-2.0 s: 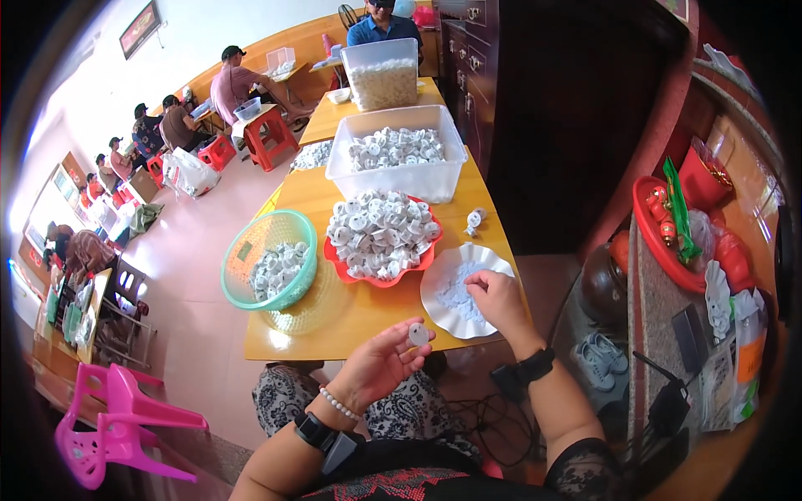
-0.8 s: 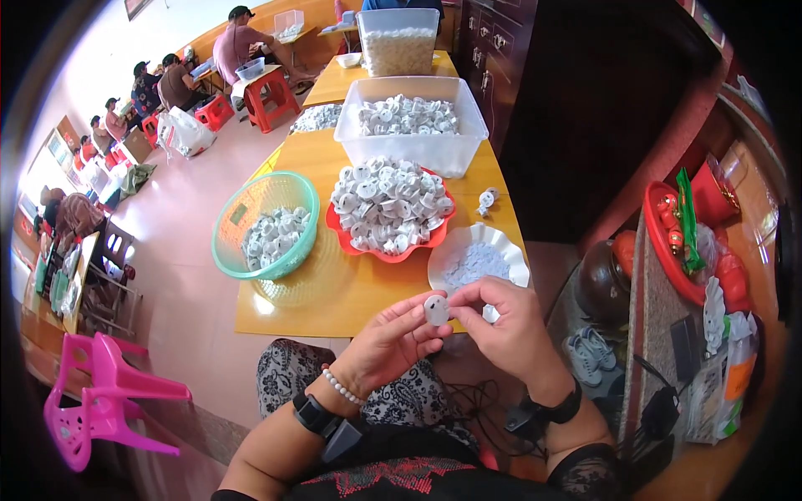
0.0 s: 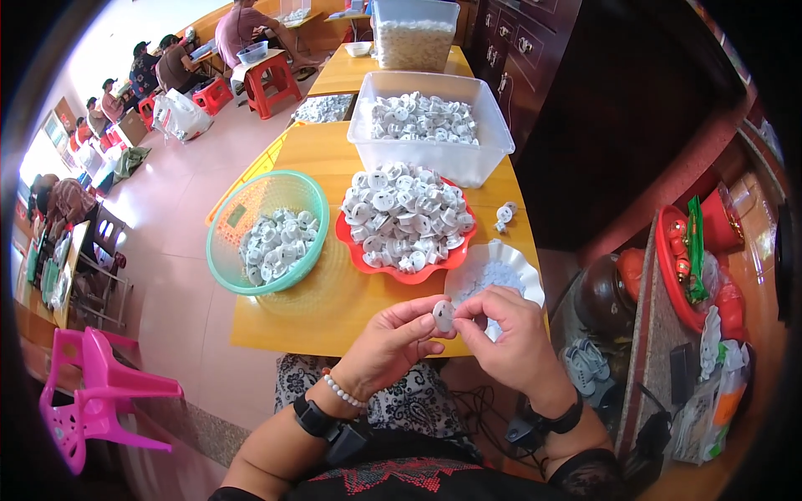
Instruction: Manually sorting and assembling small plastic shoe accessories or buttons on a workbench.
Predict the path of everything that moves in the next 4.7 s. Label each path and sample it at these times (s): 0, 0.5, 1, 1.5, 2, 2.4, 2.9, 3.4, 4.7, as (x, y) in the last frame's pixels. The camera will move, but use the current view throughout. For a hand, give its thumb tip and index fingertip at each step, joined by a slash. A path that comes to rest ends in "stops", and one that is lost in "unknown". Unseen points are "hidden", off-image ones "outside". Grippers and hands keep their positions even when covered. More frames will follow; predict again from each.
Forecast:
white round plastic piece: (444, 316) (444, 323) (446, 325) (308, 243) hidden hidden hidden hidden hidden
white round plastic piece: hidden hidden hidden hidden hidden hidden hidden (429, 296) (478, 321)
left hand: (425, 318)/(444, 299) (432, 326)/(446, 302) (432, 328)/(446, 303) (311, 253)/(306, 230) (378, 245)/(375, 230) (377, 234)/(375, 230) (381, 245)/(384, 233) (433, 298)/(438, 281) (478, 334)/(480, 309)
right hand: (460, 322)/(463, 316) (458, 321)/(458, 322) (464, 324)/(467, 325) (488, 300)/(488, 290) (482, 301)/(486, 298) (492, 300)/(494, 298) (492, 301)/(492, 300) (483, 300)/(485, 302) (491, 324)/(493, 322)

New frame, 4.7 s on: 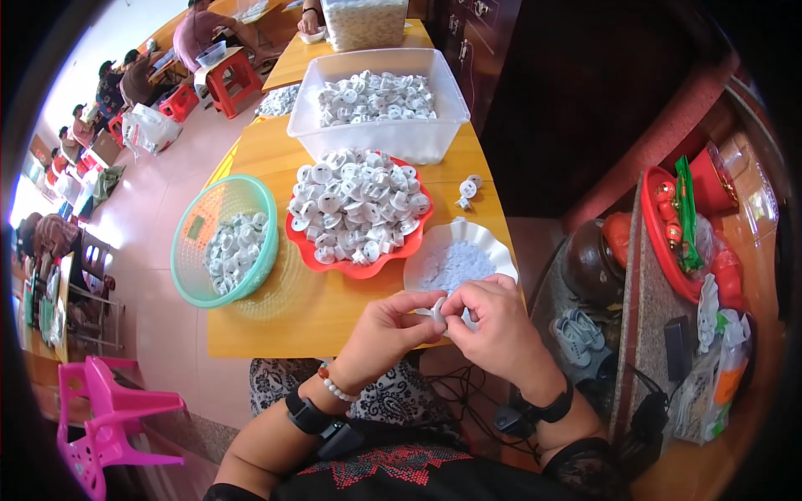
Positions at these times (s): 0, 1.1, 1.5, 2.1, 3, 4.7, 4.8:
white round plastic piece: hidden hidden hidden (317, 213) (430, 300) (399, 277) (373, 263)
left hand: (440, 326)/(443, 297) (433, 321)/(434, 289) (250, 243)/(237, 214) (328, 211)/(320, 200) (419, 308)/(430, 287) (388, 288)/(391, 262) (366, 275)/(366, 249)
right hand: (452, 316)/(455, 314) (445, 309)/(449, 310) (459, 293)/(463, 276) (471, 285)/(473, 286) (474, 280)/(472, 274) (447, 304)/(451, 299) (451, 301)/(454, 293)

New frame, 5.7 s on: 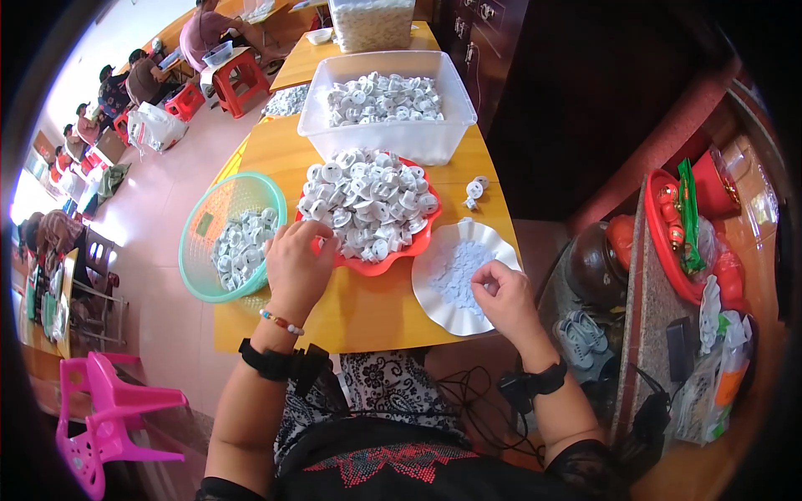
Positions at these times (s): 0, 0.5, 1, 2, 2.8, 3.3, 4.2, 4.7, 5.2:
white round plastic piece: (318, 244) (430, 302) (441, 310) (443, 311) (442, 307) (443, 305) (441, 303) hidden hidden
left hand: (334, 247)/(330, 241) (414, 292)/(432, 283) (424, 301)/(436, 291) (433, 305)/(441, 293) (431, 304)/(438, 288) (429, 302)/(437, 286) (428, 301)/(435, 284) (248, 226)/(242, 209) (376, 261)/(363, 244)
right hand: (477, 285)/(477, 282) (468, 294)/(464, 286) (456, 308)/(459, 304) (453, 308)/(459, 306) (453, 304)/(459, 305) (451, 306)/(457, 306) (450, 302)/(454, 301) (464, 296)/(468, 287) (474, 276)/(473, 277)

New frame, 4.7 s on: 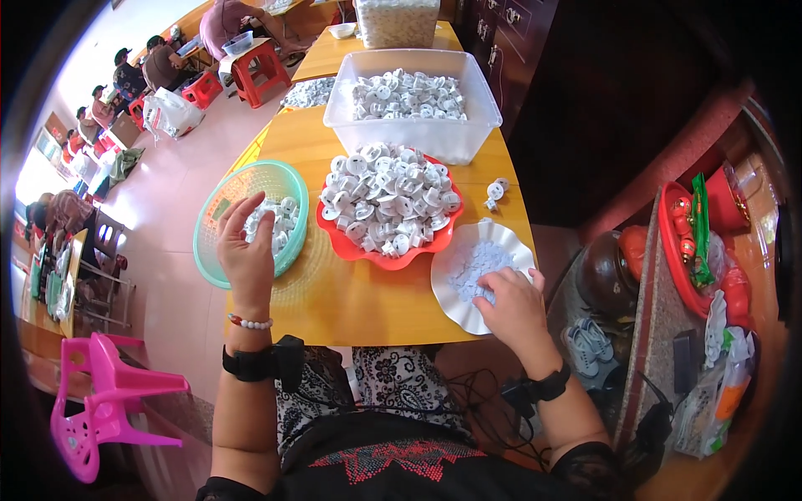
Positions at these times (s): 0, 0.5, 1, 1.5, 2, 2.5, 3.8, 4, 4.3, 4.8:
white round plastic piece: hidden (385, 246) (442, 283) (459, 295) (454, 295) (454, 294) (453, 295) stops
left hand: (268, 213)/(263, 196) (395, 255)/(382, 238) (435, 295)/(440, 265) (459, 316)/(454, 270) (457, 312)/(449, 280) (459, 310)/(449, 280) (455, 311)/(448, 279) stops
right hand: (480, 295)/(484, 286) (490, 276)/(489, 276) (485, 282)/(483, 279) (471, 291)/(473, 288) (467, 290)/(470, 292) (464, 292)/(469, 290) (466, 297)/(471, 289) (468, 293)/(472, 291) (464, 297)/(466, 295) (461, 299)/(463, 295)

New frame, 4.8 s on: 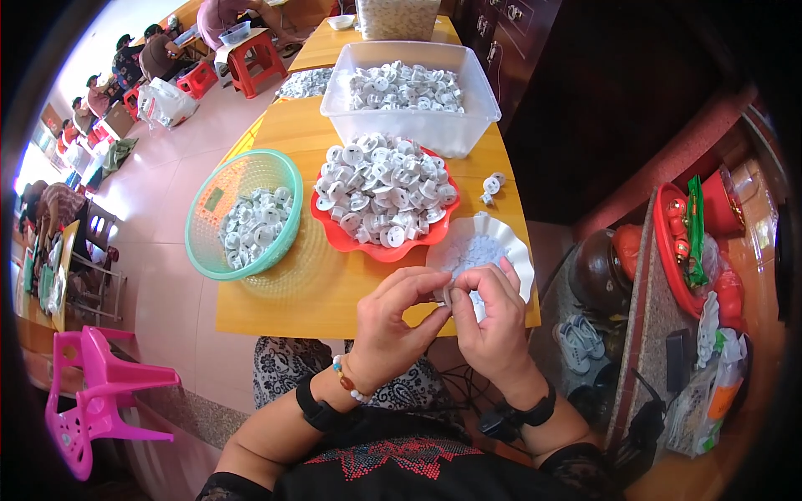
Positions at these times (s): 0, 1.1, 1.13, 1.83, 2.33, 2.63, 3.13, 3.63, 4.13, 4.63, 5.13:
white round plastic piece: hidden hidden hidden (383, 237) (450, 281) (454, 284) (453, 283) (455, 283) (453, 280) (279, 200) hidden
left hand: (446, 308)/(444, 276) (312, 226)/(306, 203) (328, 230)/(325, 207) (379, 238)/(374, 238) (435, 278)/(448, 265) (437, 283)/(451, 271) (438, 282)/(447, 273) (445, 284)/(452, 273) (443, 280)/(451, 266) (283, 212)/(279, 193) (361, 218)/(364, 198)
right hand: (457, 293)/(459, 289) (470, 283)/(472, 279) (470, 283)/(473, 279) (475, 276)/(482, 276) (476, 279)/(478, 276) (469, 284)/(472, 284) (467, 291)/(467, 282) (470, 286)/(471, 284) (469, 285)/(472, 283) (471, 288)/(473, 282) (478, 280)/(483, 280)

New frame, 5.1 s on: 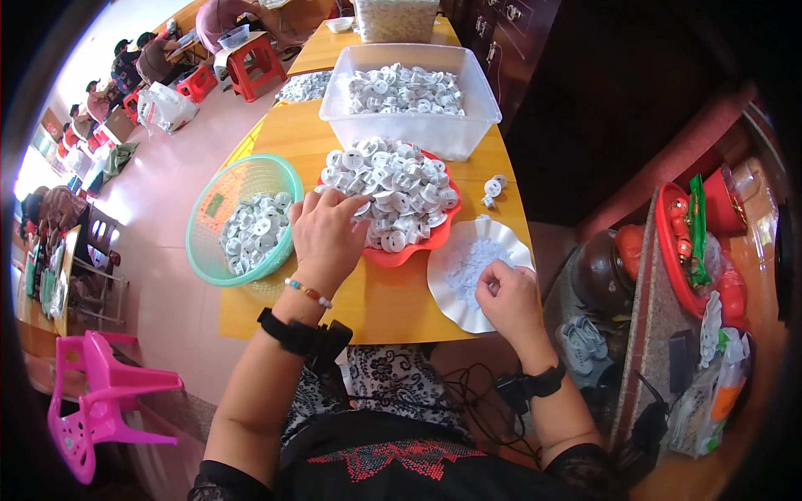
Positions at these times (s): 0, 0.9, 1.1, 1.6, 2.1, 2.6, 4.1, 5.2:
white round plastic piece: hidden (439, 282) (445, 291) (444, 293) (445, 294) (445, 297) hidden hidden
left hand: (362, 223)/(364, 202) (430, 292)/(437, 268) (435, 298)/(443, 275) (433, 295)/(447, 280) unknown
right hand: (480, 283)/(485, 283) (471, 284)/(472, 282) (463, 286)/(467, 285) (461, 290)/(463, 288) (462, 291)/(465, 290) (462, 299)/(464, 294) (480, 281)/(484, 281) (480, 281)/(474, 270)

